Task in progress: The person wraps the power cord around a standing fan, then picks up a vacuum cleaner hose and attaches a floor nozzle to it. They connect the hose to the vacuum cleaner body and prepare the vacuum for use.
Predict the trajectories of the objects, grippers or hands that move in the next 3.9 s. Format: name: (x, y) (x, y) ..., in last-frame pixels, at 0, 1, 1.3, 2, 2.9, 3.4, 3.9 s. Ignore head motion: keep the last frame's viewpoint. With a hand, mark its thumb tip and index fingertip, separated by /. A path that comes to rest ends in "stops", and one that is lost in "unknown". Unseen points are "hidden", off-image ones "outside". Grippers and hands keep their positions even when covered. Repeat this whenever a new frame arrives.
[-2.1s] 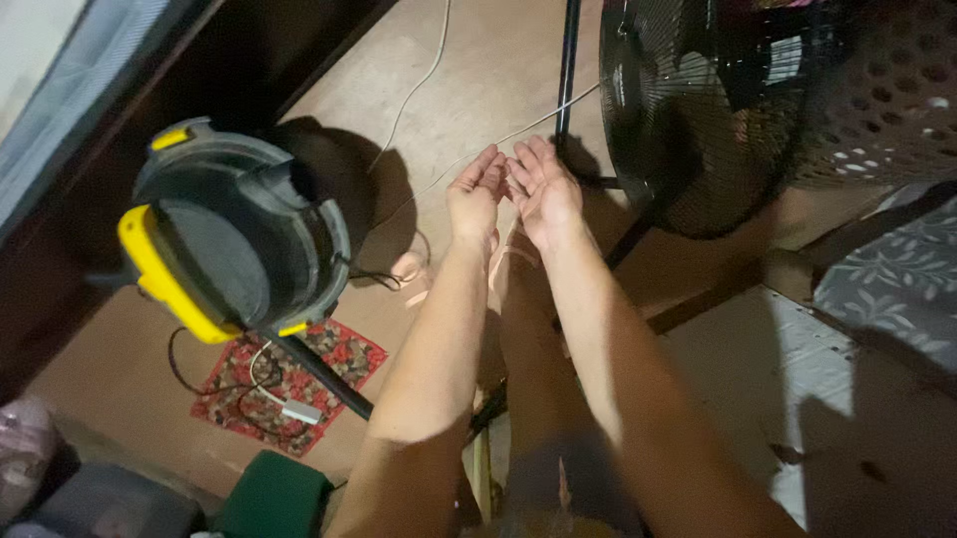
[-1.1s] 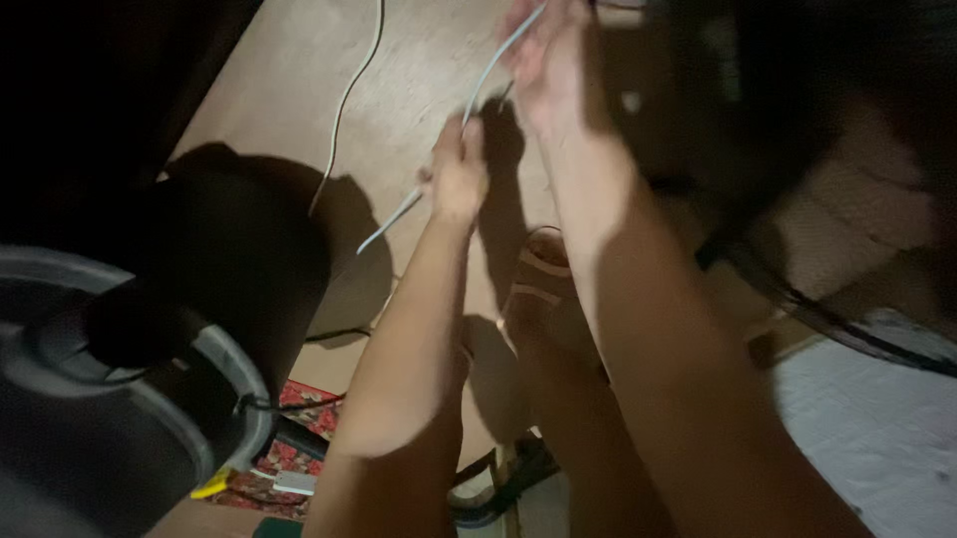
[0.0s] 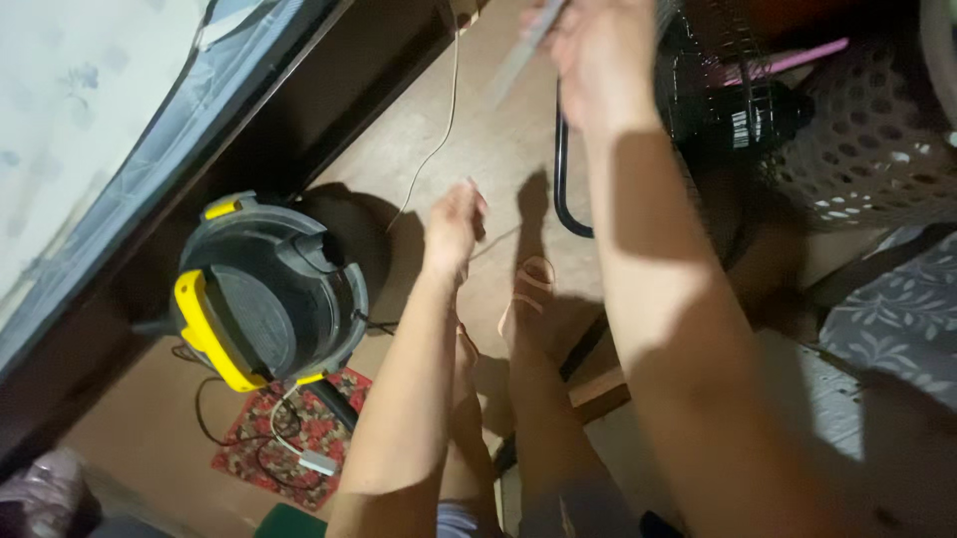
white fan power cord: (523, 52) (471, 50) (469, 50) (775, 89) outside outside outside
left hand: (469, 179)/(485, 207) (502, 118)/(519, 117) outside (700, 57)/(709, 55) outside (745, 47)/(748, 13) (765, 118)/(733, 121)
right hand: outside (492, 5)/outside (494, 139)/(478, 145) outside outside outside outside

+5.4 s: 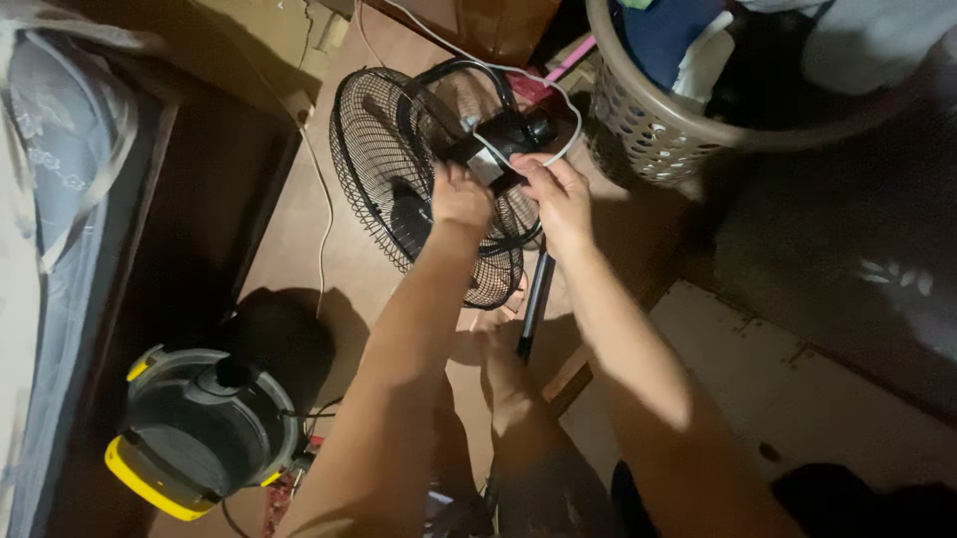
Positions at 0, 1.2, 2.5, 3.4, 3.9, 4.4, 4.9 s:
black electric fan: (434, 179) (297, 231) (289, 249) stops
white fan power cord: (568, 112) (483, 169) (309, 189) (251, 171) (199, 216) (199, 185) (169, 175)
left hand: (479, 196)/(471, 185) (341, 254)/(335, 239) (302, 209)/(300, 207) (294, 219)/(299, 195) (230, 234)/(247, 237) (156, 208)/(173, 191) (19, 231)/(50, 190)
right hand: (531, 163)/(519, 162) (445, 195)/(438, 179) (341, 172)/(331, 161) (319, 215)/(312, 212) (306, 218)/(308, 212) (310, 194)/(307, 189) (323, 180)/(327, 172)

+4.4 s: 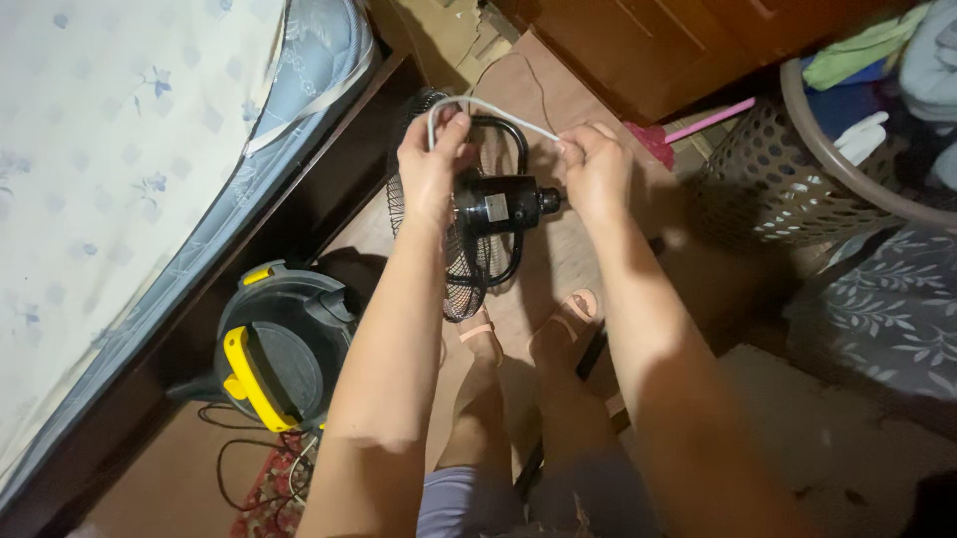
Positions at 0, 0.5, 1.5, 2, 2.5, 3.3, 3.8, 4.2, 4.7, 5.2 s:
white fan power cord: (486, 108) (484, 90) (441, 102) (476, 95) (465, 94) (509, 116) (431, 137) (483, 135) (435, 168) (523, 201)
left hand: (464, 112)/(458, 107) (390, 89)/(425, 66) (420, 94)/(433, 69) (487, 99)/(476, 91) (423, 83)/(454, 58) (467, 106)/(509, 110) (457, 121)/(423, 106) (445, 131)/(478, 138) (452, 126)/(438, 120) (514, 195)/(516, 188)
right hand: (561, 144)/(561, 138) (569, 137)/(573, 132) (513, 143)/(508, 148) (525, 144)/(521, 140) (522, 92)/(527, 93) (496, 83)/(492, 80) (491, 152)/(485, 148) (475, 99)/(469, 99) (494, 165)/(481, 165) (513, 177)/(498, 183)

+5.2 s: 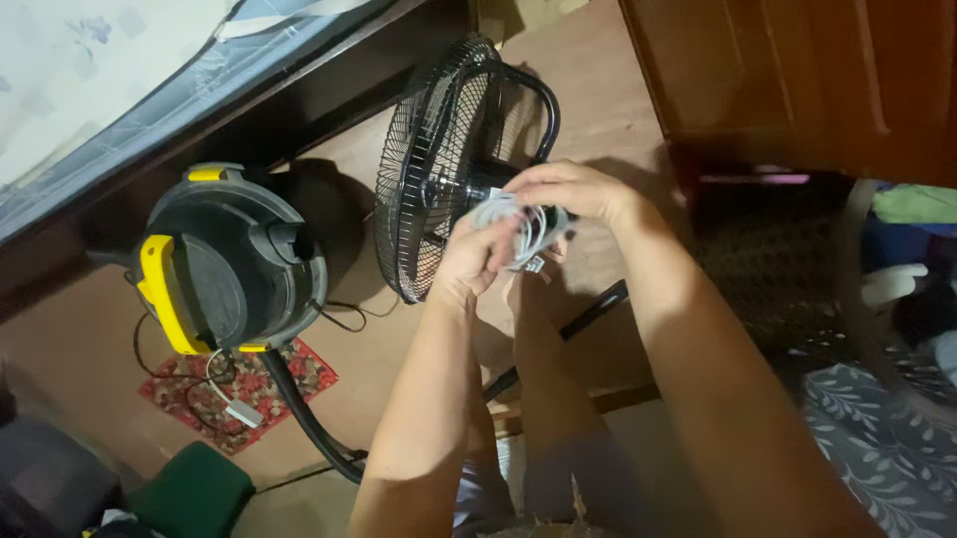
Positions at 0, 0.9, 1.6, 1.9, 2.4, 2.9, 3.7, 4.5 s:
black electric fan: (449, 167) (449, 167) (449, 167) (449, 167) (453, 174) (448, 170) (443, 174) (446, 192)
white fan power cord: (516, 227) (498, 217) (492, 214) (506, 204) (515, 195) (502, 185) (481, 200) (545, 222)
left hand: (508, 219)/(514, 208) (482, 218)/(473, 207) (477, 221)/(474, 217) (484, 217)/(474, 211) (494, 223)/(488, 218) (456, 207)/(471, 186) (457, 225)/(464, 218) (534, 251)/(554, 271)
right hand: (515, 200)/(497, 195) (492, 192)/(484, 177) (482, 196)/(477, 186) (497, 183)/(489, 166) (519, 177)/(514, 157) (515, 171)/(513, 143) (475, 171)/(476, 157) (567, 195)/(562, 191)

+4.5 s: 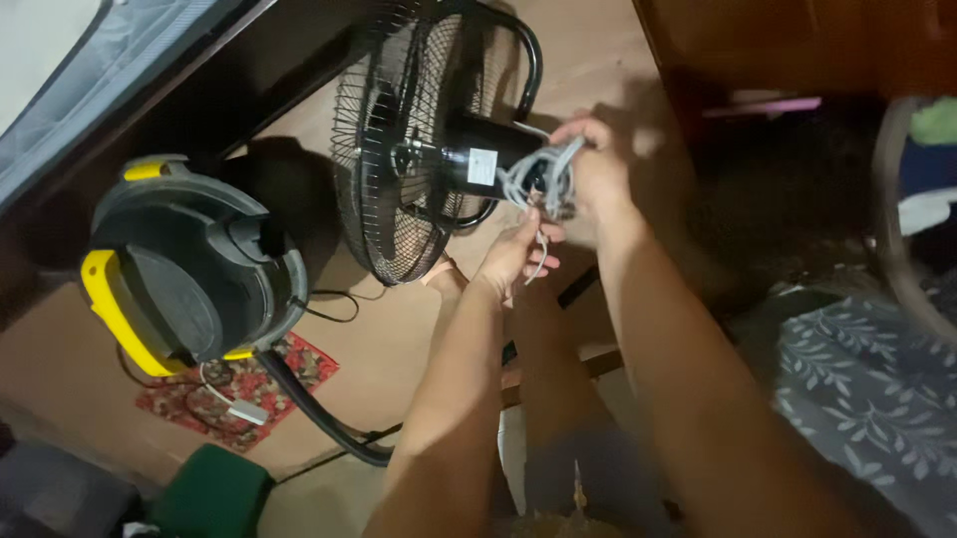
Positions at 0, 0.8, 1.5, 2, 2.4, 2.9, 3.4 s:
white fan power cord: (541, 179) (520, 190) (516, 206) (462, 166) (484, 210) (555, 207) (519, 226)
left hand: (532, 213)/(556, 233) (476, 246)/(476, 226) (491, 209)/(500, 209) (449, 171)/(460, 178) (459, 174)/(454, 162) (514, 170)/(519, 141) (486, 155)/(501, 136)
right hand: (564, 146)/(559, 141) (569, 236)/(555, 213) (508, 206)/(511, 196) (482, 246)/(481, 224) (548, 240)/(551, 248) (569, 157)/(557, 150) unknown

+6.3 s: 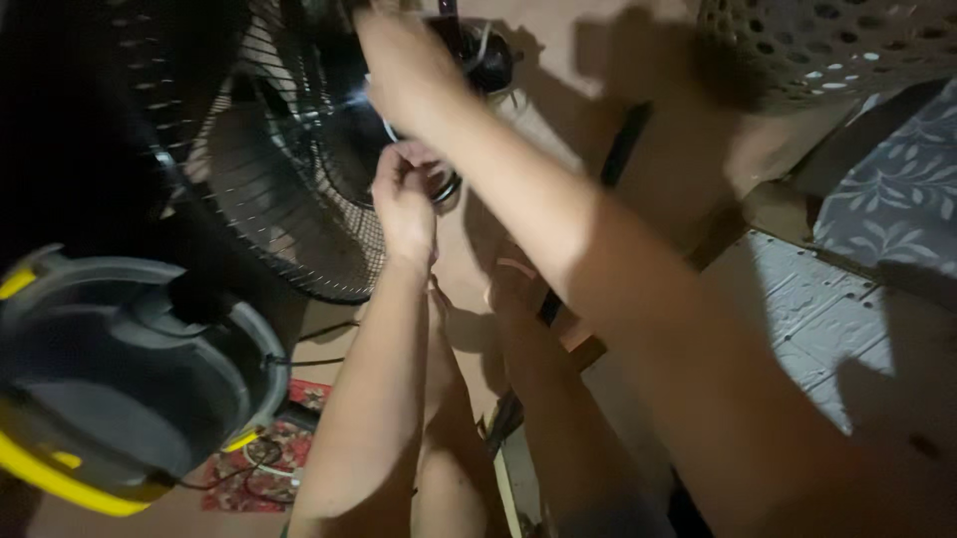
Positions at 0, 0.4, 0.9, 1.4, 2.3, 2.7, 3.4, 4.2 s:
black electric fan: (307, 120) (307, 120) (307, 120) (307, 120) (290, 92) (297, 89) (288, 82) (297, 90)
white fan power cord: (471, 67) (426, 64) (428, 96) (458, 139) (415, 20) (413, 32) (486, 76) (402, 28)
left hand: (424, 160)/(433, 143) (426, 101)/(437, 123) (395, 112)/(377, 95) (425, 130)/(398, 34) (430, 137)/(402, 1) (426, 140)/(405, 7) (439, 126)/outside (389, 110)/(394, 8)
right hand: (387, 43)/outside (444, 177)/(433, 151) (527, 178)/(515, 165) (463, 149)/(470, 152) (477, 21)/(485, 37) (481, 46)/(477, 47) (498, 61)/(501, 55) (501, 99)/(491, 93)

